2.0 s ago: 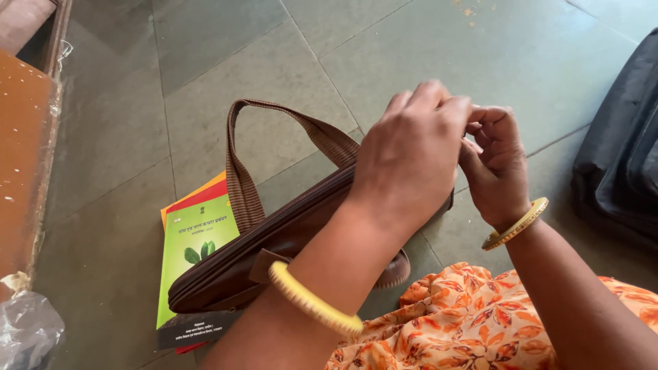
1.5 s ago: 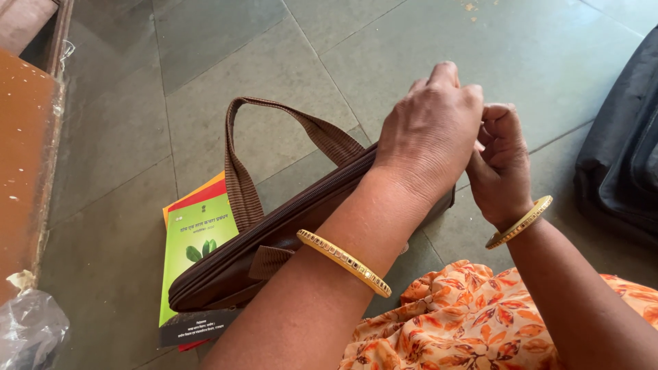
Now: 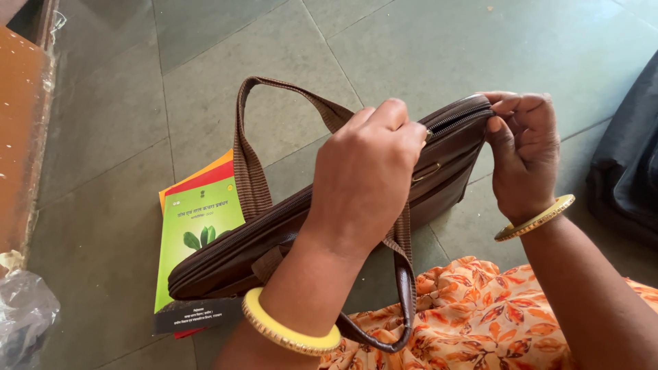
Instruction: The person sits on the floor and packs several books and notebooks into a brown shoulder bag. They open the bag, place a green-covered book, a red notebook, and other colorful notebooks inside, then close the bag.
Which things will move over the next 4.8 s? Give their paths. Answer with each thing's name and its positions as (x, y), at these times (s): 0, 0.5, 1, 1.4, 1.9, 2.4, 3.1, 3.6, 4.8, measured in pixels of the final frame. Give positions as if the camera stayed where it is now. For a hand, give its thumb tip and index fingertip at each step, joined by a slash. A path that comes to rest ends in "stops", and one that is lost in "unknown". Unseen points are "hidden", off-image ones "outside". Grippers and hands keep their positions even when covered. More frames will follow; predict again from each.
brown zippered shoulder bag: (303, 226) (382, 200) (284, 234) (326, 217) (346, 218) (342, 219) (323, 226) (318, 227) (306, 236)
left hand: (415, 138)/(416, 139) (387, 159)/(384, 157) (376, 161)/(379, 147) (366, 168)/(368, 157) (337, 186)/(343, 171) (330, 187)/(333, 175) (297, 210)/(305, 191) (279, 221)/(280, 206) (240, 247)/(238, 234)
right hand: (490, 120)/(500, 116) (485, 118)/(497, 111) (408, 165)/(408, 145) (410, 163)/(417, 144) (410, 162)/(417, 144) (374, 188)/(381, 165) (354, 194)/(368, 176) (353, 196)/(363, 178) (323, 217)/(328, 202)

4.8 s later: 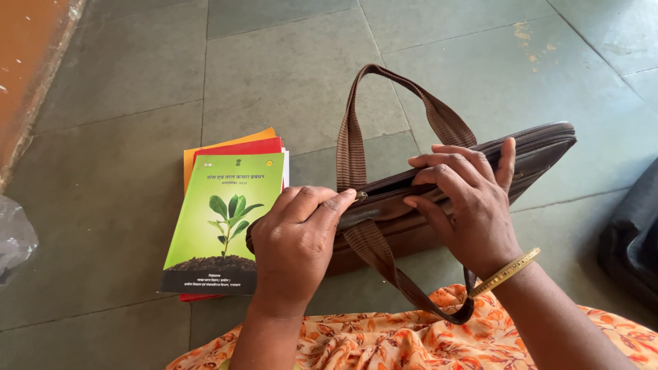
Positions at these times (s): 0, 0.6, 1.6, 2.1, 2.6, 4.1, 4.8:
brown zippered shoulder bag: (403, 211) (406, 210) (380, 229) (420, 219) (403, 221) (380, 234) (391, 226)
left hand: (342, 205)/(349, 191) (339, 208)/(349, 194) (288, 229)/(293, 215) (282, 239)/(291, 219) (245, 253)/(247, 238) (260, 250)/(254, 235) (252, 249)/(254, 247)
right hand: (409, 199)/(420, 186) (375, 211)/(376, 200) (371, 215)/(375, 202) (328, 231)/(330, 219) (324, 234)/(328, 222) (287, 257)/(278, 230) (282, 256)/(277, 238)

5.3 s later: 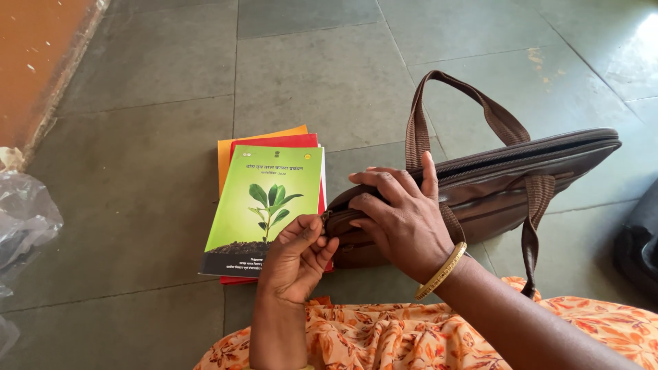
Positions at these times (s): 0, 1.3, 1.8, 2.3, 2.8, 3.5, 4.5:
brown zippered shoulder bag: (471, 197) (465, 198) (470, 188) (477, 195) (467, 193) (474, 200) (461, 176)
left hand: (316, 223)/(314, 222) (316, 224)/(314, 224) (397, 192)/(384, 192) (417, 238)/(389, 185) (485, 253)/(478, 217) (459, 260)/(461, 255) (455, 237)/(461, 230)
right hand: (358, 222)/(355, 208) (362, 224)/(363, 200) (439, 216)/(448, 198) (485, 211)/(483, 190) (484, 204)/(464, 179) (481, 168)/(475, 170) (473, 174)/(467, 130)

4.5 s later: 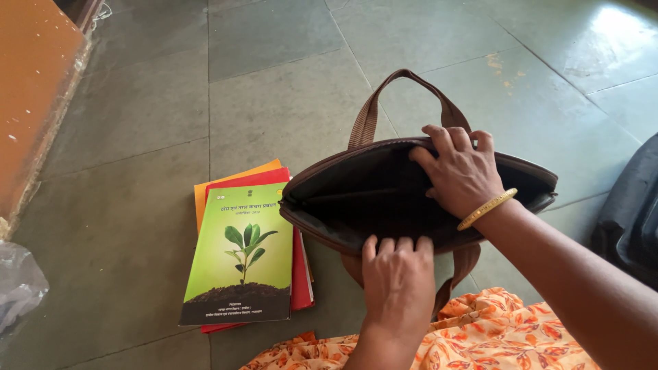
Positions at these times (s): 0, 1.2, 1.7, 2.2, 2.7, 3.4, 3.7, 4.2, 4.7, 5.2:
brown zippered shoulder bag: (416, 197) (416, 205) (417, 207) (416, 206) (418, 208) (428, 209) (432, 206) (432, 207) (429, 203) (435, 203)
green book with seedling cover: (243, 251) (243, 251) (243, 251) (243, 251) (243, 251) (243, 251) (249, 246) (250, 246) (259, 240) (272, 237)
left hand: (416, 260)/(422, 252) (281, 270)/(276, 259) (292, 279)/(281, 253) (302, 263)/(284, 243) (434, 275)/(415, 246) (326, 262)/(326, 251) (209, 276)/(199, 265) (203, 298)/(179, 293) (214, 287)/(198, 291) (237, 272)/(238, 276)
right hand: (431, 193)/(416, 152) (430, 179)/(420, 153) (427, 185)/(419, 156) (428, 189)/(419, 159) (427, 189)/(420, 161) (433, 186)/(427, 159) (434, 185)/(427, 157) (434, 188)/(428, 159) (437, 183)/(435, 159) (446, 180)/(445, 157)

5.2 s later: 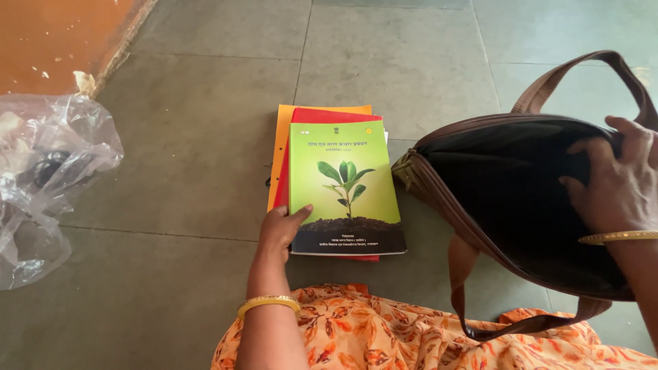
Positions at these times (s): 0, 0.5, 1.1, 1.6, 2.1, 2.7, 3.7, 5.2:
brown zippered shoulder bag: (545, 206) (545, 205) (546, 205) (546, 207) (593, 235) (604, 263) (624, 269) (559, 201)
green book with seedling cover: (343, 186) (345, 178) (311, 134) (354, 118) (484, 162) (494, 186) (492, 191) (592, 62)
left hand: (311, 207)/(305, 211) (309, 198)/(296, 183) (271, 177)/(262, 155) (290, 178)/(285, 147) (402, 208)/(399, 168) (439, 212)/(414, 182) (617, 230)/(599, 168) (588, 144)/(644, 66)
right hand: (568, 186)/(582, 160) (570, 187)/(583, 160) (567, 186)/(587, 159) (547, 184)/(576, 157) (580, 154)/(571, 153) (569, 155)/(556, 177) (577, 155)/(557, 171) (599, 238)/(596, 193)

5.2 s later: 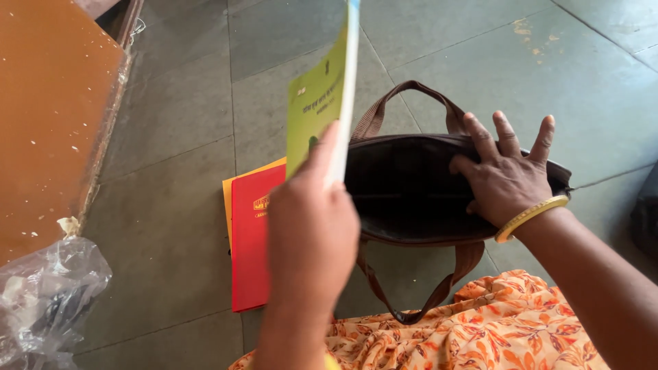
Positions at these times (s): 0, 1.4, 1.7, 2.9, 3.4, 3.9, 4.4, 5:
green book with seedling cover: (321, 118) (471, 186) (466, 184) (405, 200) (415, 207) (425, 208) (425, 217) (419, 217)
left hand: (331, 184)/(331, 120) (355, 215)/(385, 185) (341, 204)/(356, 186) (381, 190)/(384, 187) (396, 206)/(400, 210) (402, 207)/(404, 213) (384, 200)/(391, 199) (294, 278)/(298, 269)
right hand: (473, 210)/(457, 172) (469, 186)/(454, 155) (466, 194)/(465, 173) (503, 167)/(490, 161) (480, 178)/(479, 165) (446, 193)/(451, 162) (451, 184)/(454, 154) (465, 173)/(465, 146)

